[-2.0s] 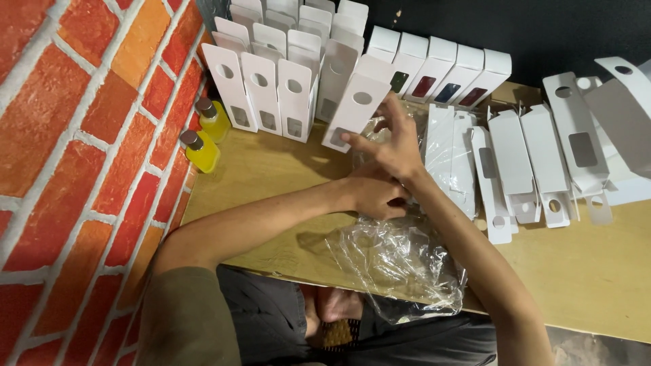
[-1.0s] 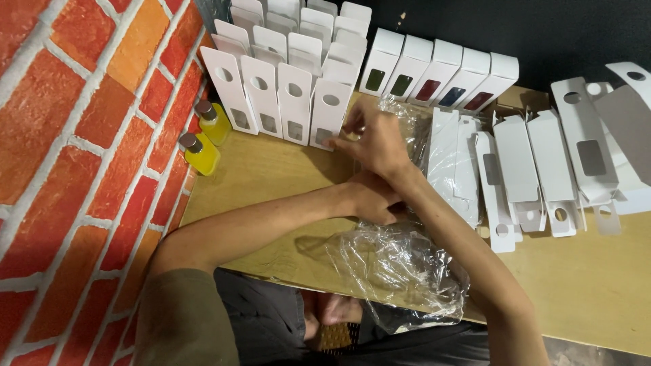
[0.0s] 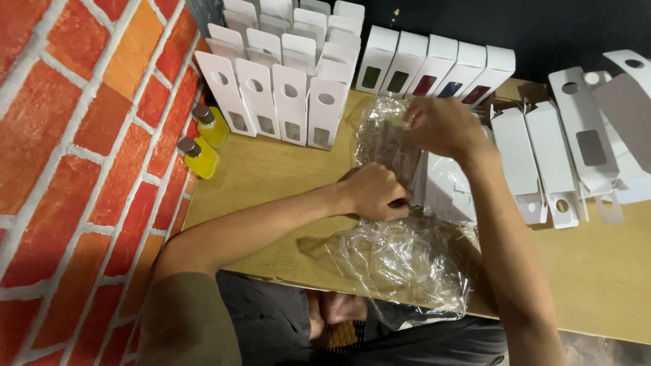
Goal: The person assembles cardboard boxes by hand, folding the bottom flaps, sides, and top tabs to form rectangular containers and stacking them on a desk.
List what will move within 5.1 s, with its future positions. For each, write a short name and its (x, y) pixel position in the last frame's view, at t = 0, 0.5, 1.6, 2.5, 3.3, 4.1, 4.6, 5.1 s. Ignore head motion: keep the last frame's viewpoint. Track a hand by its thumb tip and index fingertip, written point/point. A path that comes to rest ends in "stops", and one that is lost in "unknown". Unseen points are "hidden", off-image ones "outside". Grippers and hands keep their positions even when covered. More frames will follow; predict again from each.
white fold-up box blank with window: (492, 183) (490, 181) (451, 119) (401, 124) (408, 119) (417, 131) (419, 145) (419, 147)
left hand: (406, 215)/(385, 209) (402, 205)/(384, 211) (410, 176)/(420, 142) (418, 158)/(406, 144) (417, 139)/(406, 148) (416, 145)/(400, 149) (413, 161)/(393, 164) (410, 162)/(388, 175)
right hand: (393, 140)/(403, 124) (465, 145)/(475, 128) (485, 69)/(501, 70) (413, 132)/(387, 101) (403, 111)/(400, 102) (398, 125)/(406, 139) (418, 113)/(419, 127) (423, 110)/(423, 121)

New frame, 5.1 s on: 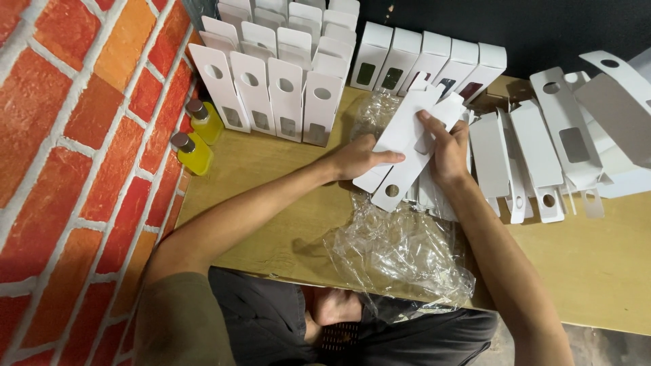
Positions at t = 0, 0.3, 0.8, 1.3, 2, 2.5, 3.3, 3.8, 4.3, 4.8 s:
white fold-up box blank with window: (410, 144) (411, 145) (410, 132) (409, 139) (402, 135) (402, 135) (406, 127) (406, 130) (402, 140) (405, 146)
left hand: (402, 160)/(380, 173) (399, 161)/(380, 174) (405, 145)/(398, 155) (399, 157)/(391, 165) (420, 153)/(405, 170) (419, 155)/(400, 154) (398, 156)/(387, 167) (404, 156)/(385, 172) (397, 151)/(379, 169) (396, 155)/(378, 174)
right hand: (414, 107)/(414, 119) (418, 107)/(416, 119) (432, 118)/(407, 110) (425, 150)/(399, 117) (398, 122)/(406, 127) (393, 130)/(399, 130) (409, 115)/(409, 118) (407, 117)/(405, 126) (404, 119)/(402, 130) (410, 115)/(410, 130)

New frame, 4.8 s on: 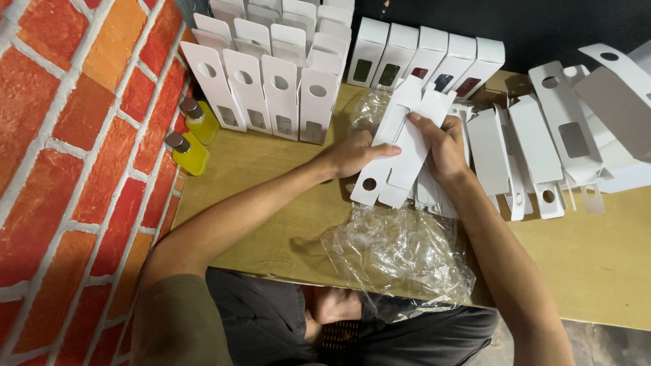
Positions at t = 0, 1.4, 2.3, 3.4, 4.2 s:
white fold-up box blank with window: (402, 142) (405, 131) (409, 136) (419, 132) (413, 124)
left hand: (393, 151)/(375, 171) (408, 163)/(404, 163) (403, 148)/(390, 150) (404, 165)/(383, 172) (395, 139)/(381, 156)
right hand: (406, 112)/(406, 126) (438, 121)/(407, 103) (392, 125)/(400, 111) (436, 93)/(439, 99) (391, 121)/(394, 126)

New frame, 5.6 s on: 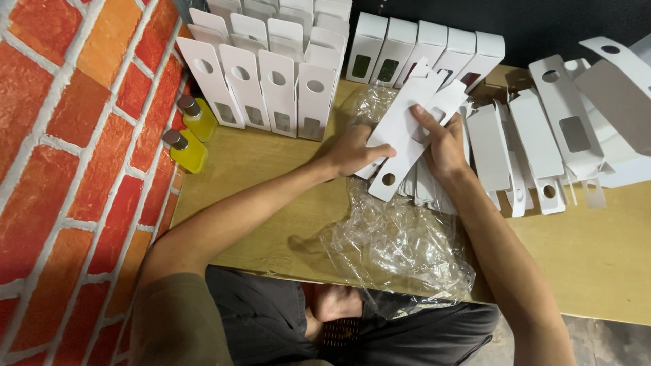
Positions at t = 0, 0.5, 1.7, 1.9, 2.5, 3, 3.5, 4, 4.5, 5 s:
white fold-up box blank with window: (411, 130) (417, 118) (410, 139) (409, 141) (412, 145) (411, 140) (406, 142) (406, 138) (397, 144) (402, 138)
left hand: (392, 159)/(374, 164) (402, 149)/(394, 98) (397, 158)/(411, 132) (398, 162)/(407, 136) (402, 160)/(408, 145) (393, 158)/(421, 150) (389, 168)/(403, 162) (395, 147)/(419, 120) (395, 135)/(404, 128) (395, 133)/(414, 118)
right hand: (410, 102)/(410, 103) (429, 124)/(424, 83) (428, 163)/(438, 135) (427, 168)/(435, 142) (428, 171)/(440, 147) (431, 165)/(430, 137) (424, 156)/(413, 139) (416, 156)/(417, 141) (390, 167)/(406, 139) (406, 150)/(415, 131)

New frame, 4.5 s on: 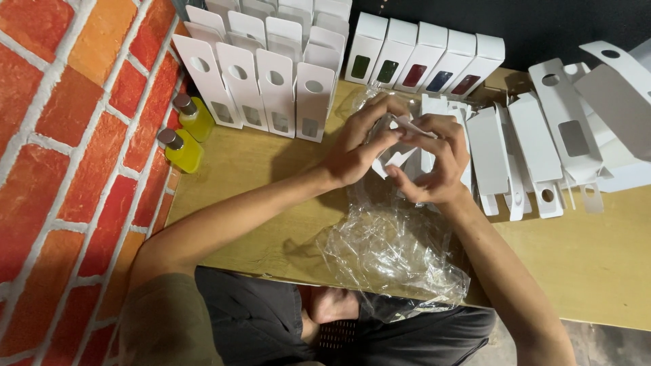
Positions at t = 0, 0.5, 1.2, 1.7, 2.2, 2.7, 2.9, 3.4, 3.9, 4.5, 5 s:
white fold-up box blank with window: (400, 145) (405, 139) (407, 130) (407, 132) (410, 128) (409, 128) (410, 130) (408, 129) (403, 125) (405, 125) (403, 119)
left hand: (397, 136)/(407, 129) (398, 134)/(417, 119) (412, 162)/(423, 99) (389, 131)/(420, 102) (390, 131)/(420, 104) (383, 127)/(404, 124) (388, 131)/(403, 135) (401, 145)/(403, 130) (393, 140)/(396, 126) (393, 137)/(406, 125) (387, 129)/(404, 118)
right hand: (392, 168)/(408, 140) (408, 151)/(417, 132) (408, 150)/(428, 119) (413, 155)/(419, 142) (434, 145)/(432, 142) (444, 147)/(418, 138) (442, 148)/(419, 139) (430, 140)/(422, 126) (414, 138)/(418, 122) (411, 135)/(431, 118) (404, 134)/(424, 114)

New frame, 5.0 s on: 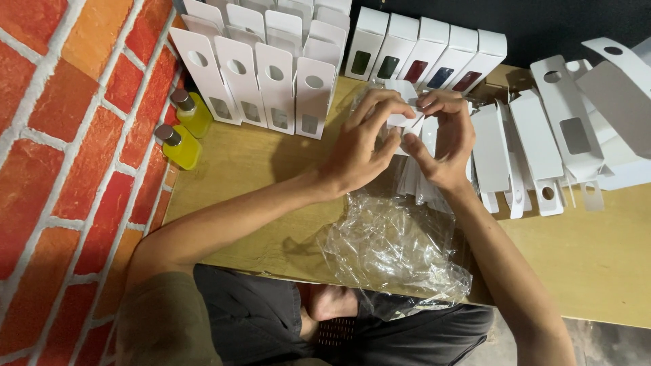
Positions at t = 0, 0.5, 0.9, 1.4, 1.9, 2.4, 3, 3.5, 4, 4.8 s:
white fold-up box blank with window: (405, 116) (404, 119) (404, 119) (403, 118) (404, 120) (407, 120) (419, 115) (412, 111) stops
left hand: (389, 125)/(406, 115) (390, 125)/(406, 119) (391, 123)/(403, 118) (390, 123)/(403, 117) (392, 129)/(404, 122) (400, 135)/(414, 118) (397, 127)/(416, 105) (399, 134)/(420, 122) (400, 145)/(423, 127) (405, 149)/(427, 128)
right hand: (406, 131)/(427, 111) (404, 130)/(417, 124) (407, 135)/(409, 128) (407, 133)/(404, 131) (405, 134)/(425, 115) (414, 127)/(428, 111) (422, 133)/(427, 124) (427, 128)/(433, 129) (422, 135)/(428, 137) (419, 136)/(429, 134)

